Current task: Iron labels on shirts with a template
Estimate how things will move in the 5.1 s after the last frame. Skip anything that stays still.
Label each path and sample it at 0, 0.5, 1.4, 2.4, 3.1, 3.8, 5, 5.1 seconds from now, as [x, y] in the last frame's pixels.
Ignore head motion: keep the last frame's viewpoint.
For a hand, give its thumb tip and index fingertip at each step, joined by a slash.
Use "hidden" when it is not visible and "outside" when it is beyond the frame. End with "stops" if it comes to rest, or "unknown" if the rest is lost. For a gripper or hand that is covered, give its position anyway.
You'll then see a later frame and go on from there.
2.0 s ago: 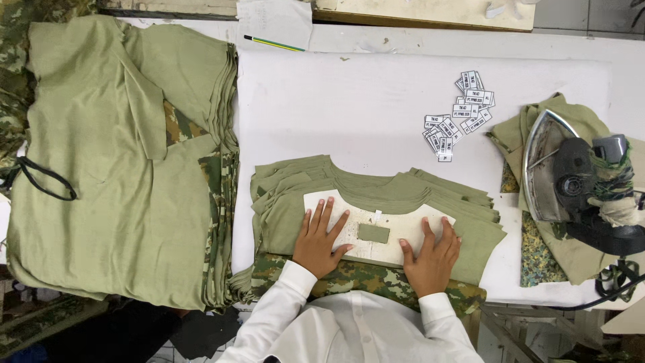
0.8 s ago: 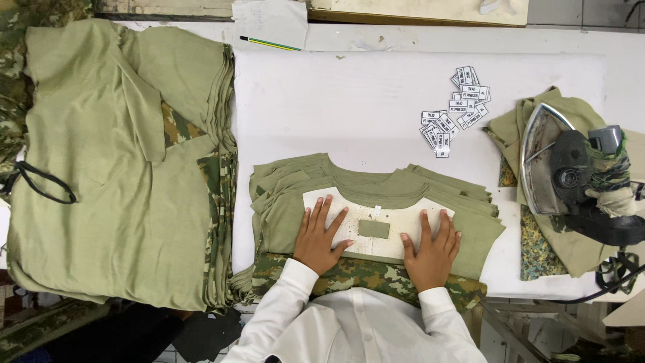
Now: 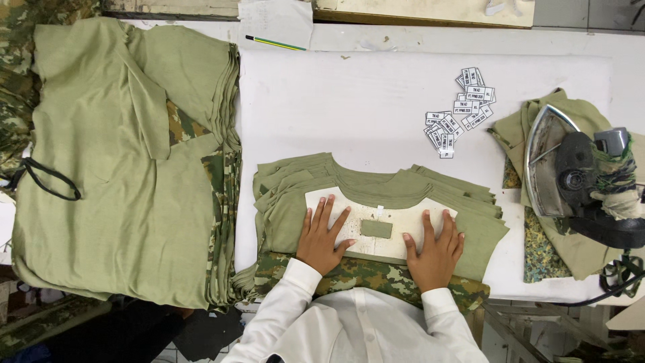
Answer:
steam iron with green hose: [575, 172] [575, 172] [575, 172] [575, 172] [575, 172] [575, 172] [540, 187] [493, 203]
small white printed label: [446, 149] [446, 149] [446, 149] [446, 149] [450, 153] [386, 230] [377, 231] [377, 232]
right hand: [403, 235]/[426, 214] [403, 235]/[426, 214] [403, 237]/[426, 216] [405, 237]/[429, 217] [448, 154]/[459, 149] [389, 232]/[384, 226] [547, 191]/[571, 178] [506, 214]/[526, 193]

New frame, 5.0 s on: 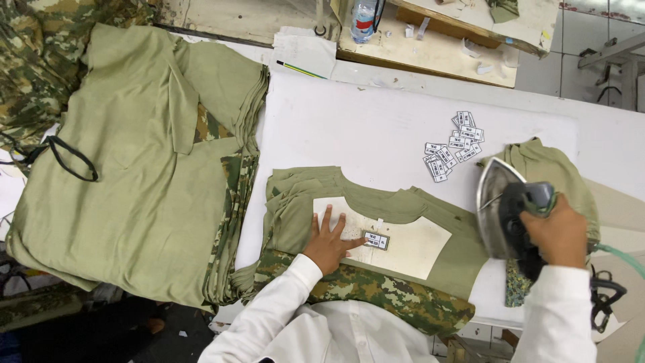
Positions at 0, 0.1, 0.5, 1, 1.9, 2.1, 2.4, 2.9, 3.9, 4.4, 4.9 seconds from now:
white cardboard neckline template: [379, 239] [378, 239] [363, 233] [359, 232] [358, 230] [358, 229] [352, 186] [312, 126] stops
steam iron with green hose: [519, 215] [480, 225] [403, 239] [394, 232] [392, 237] [393, 238] [458, 244] [539, 201] stops
green and camouflage shirt panel: [368, 286] [368, 286] [368, 286] [368, 286] [368, 286] [368, 286] [368, 286] [364, 284] [378, 252] [383, 229] [381, 237]
left hand: [346, 252]/[367, 236] [346, 253]/[366, 236] [352, 256]/[367, 239] [348, 255]/[360, 228] [329, 223]/[316, 201] [332, 230]/[310, 200] [305, 186]/[281, 157] [319, 295]/[332, 291] [304, 227]/[316, 217] [333, 203]/[342, 184] [287, 154]/[265, 135]
right hand: [526, 214]/[545, 205] [491, 230]/[508, 213] [396, 241]/[421, 219] [388, 218]/[412, 224] [390, 232]/[410, 239] [393, 231]/[410, 238] [456, 231]/[492, 228] [545, 176]/[596, 159] [461, 266]/[453, 253] [443, 240]/[465, 232] [481, 238]/[495, 236]

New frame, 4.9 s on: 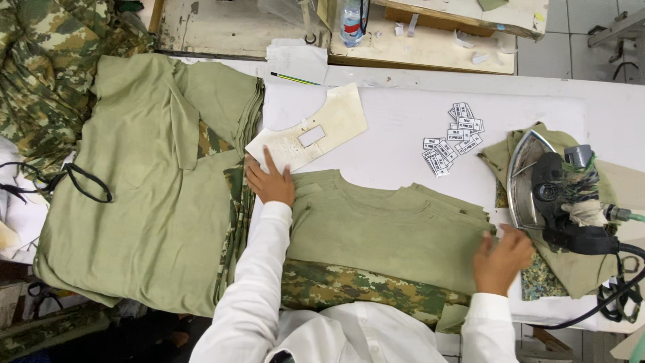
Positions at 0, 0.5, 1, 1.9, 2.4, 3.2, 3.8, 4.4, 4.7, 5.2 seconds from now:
white cardboard neckline template: [310, 134] [348, 127] [382, 241] stops
small white printed label: hidden hidden hidden [439, 166] [439, 166] [439, 166] [439, 166] [439, 166] [441, 169] [420, 219]
green and camouflage shirt panel: [385, 239] [382, 220] stops
left hand: [286, 164]/[262, 148] [319, 161]/[322, 158] [336, 246]/[328, 219] [364, 254]/[358, 218] [364, 252]/[357, 217] [363, 253]/[356, 217] [365, 260]/[366, 226] [364, 260]/[367, 229] stops
right hand: [488, 234]/[502, 230] [450, 217]/[465, 211] [418, 259]/[433, 237] [413, 254]/[428, 241] [413, 252]/[419, 229] [412, 251]/[418, 230] [413, 253]/[419, 233] [444, 181]/[453, 179] [443, 170]/[450, 170] [424, 223]/[426, 214]

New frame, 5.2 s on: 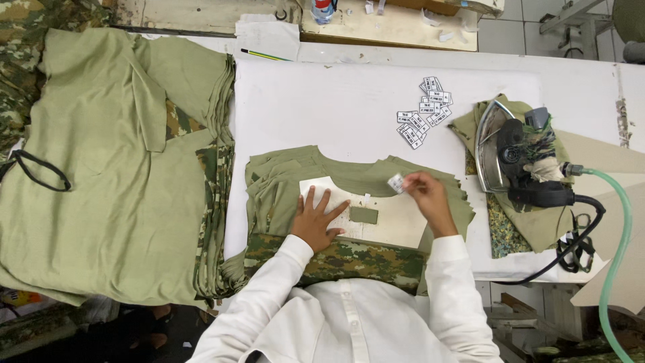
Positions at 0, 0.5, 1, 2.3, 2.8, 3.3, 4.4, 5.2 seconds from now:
white cardboard neckline template: [366, 214] [366, 214] [369, 214] [347, 209] [343, 210] [343, 207] [308, 111] [308, 111]
steam iron with green hose: [514, 155] [514, 155] [514, 152] [383, 203] [377, 211] [378, 209] [513, 150] [514, 152]
small white printed label: [397, 184] [363, 216] [365, 216] [360, 212] stops
green and camouflage shirt panel: [358, 261] [358, 261] [358, 261] [358, 261] [358, 261] [358, 261] [358, 262] [366, 248]
left hand: [345, 231]/[347, 200] [344, 234]/[353, 210] [343, 229]/[355, 210] [343, 230]/[345, 203] [344, 229]/[336, 191] [307, 201]/[284, 187] [336, 233]/[330, 232] [348, 256]/[364, 235]
right hand: [401, 187]/[403, 179] [367, 216]/[377, 211] [511, 136]/[556, 107] [373, 186]/[395, 181] [373, 193]/[392, 194] [374, 192]/[393, 194] [500, 125]/[541, 95] [477, 255]/[478, 255]

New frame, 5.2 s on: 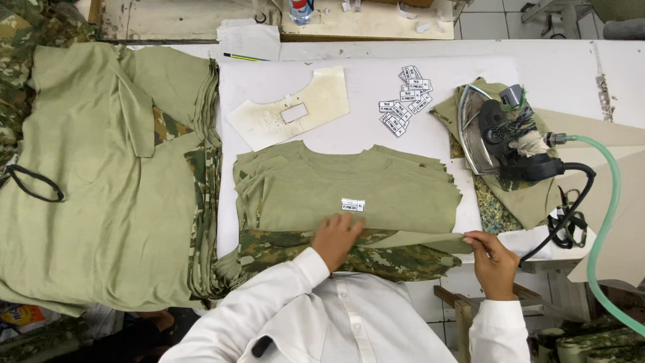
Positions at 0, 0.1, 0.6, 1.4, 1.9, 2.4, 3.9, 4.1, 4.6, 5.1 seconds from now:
white cardboard neckline template: [293, 111] [293, 111] [293, 111] [293, 111] [294, 115] [294, 114] [343, 196] stops
green and camouflage shirt panel: [363, 243] [362, 238] [351, 200] [355, 195] [346, 186] stops
left hand: [343, 249]/[356, 227] [315, 229]/[321, 216] [305, 179]/[300, 149] [370, 226]/[383, 205] [249, 141]/[216, 129] [240, 117]/[216, 101] [325, 206]/[312, 175] stops
right hand: [468, 237]/[468, 236] [475, 232]/[475, 234] [391, 196]/[393, 182] [396, 181]/[401, 166] [387, 178]/[391, 177] [419, 158]/[431, 145] [368, 199]/[374, 181] stops

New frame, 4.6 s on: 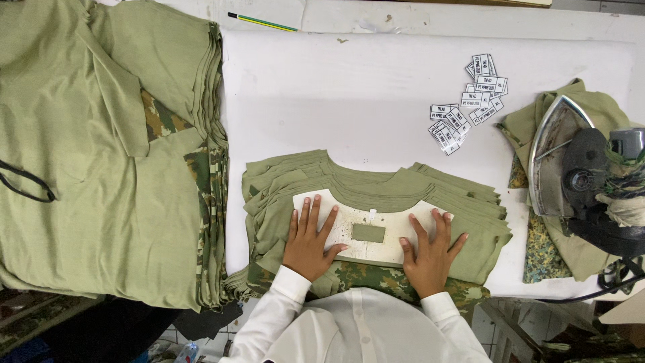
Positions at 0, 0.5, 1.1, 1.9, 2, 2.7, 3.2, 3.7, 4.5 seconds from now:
small white printed label: hidden hidden hidden hidden hidden hidden hidden [455, 123] [367, 237]
left hand: [349, 248]/[336, 207] [349, 247]/[336, 207] [349, 246]/[337, 206] [349, 247]/[337, 206] [349, 247]/[337, 206] [348, 249]/[336, 208] [347, 250]/[347, 221] [344, 250]/[346, 221] [346, 257]/[356, 236]
right hand: [402, 238]/[412, 219] [402, 237]/[412, 218] [402, 236]/[412, 218] [402, 238]/[411, 219] [401, 239]/[411, 221] [402, 241]/[410, 222] [431, 194]/[436, 190] [455, 122]/[463, 123] [369, 237]/[381, 221]

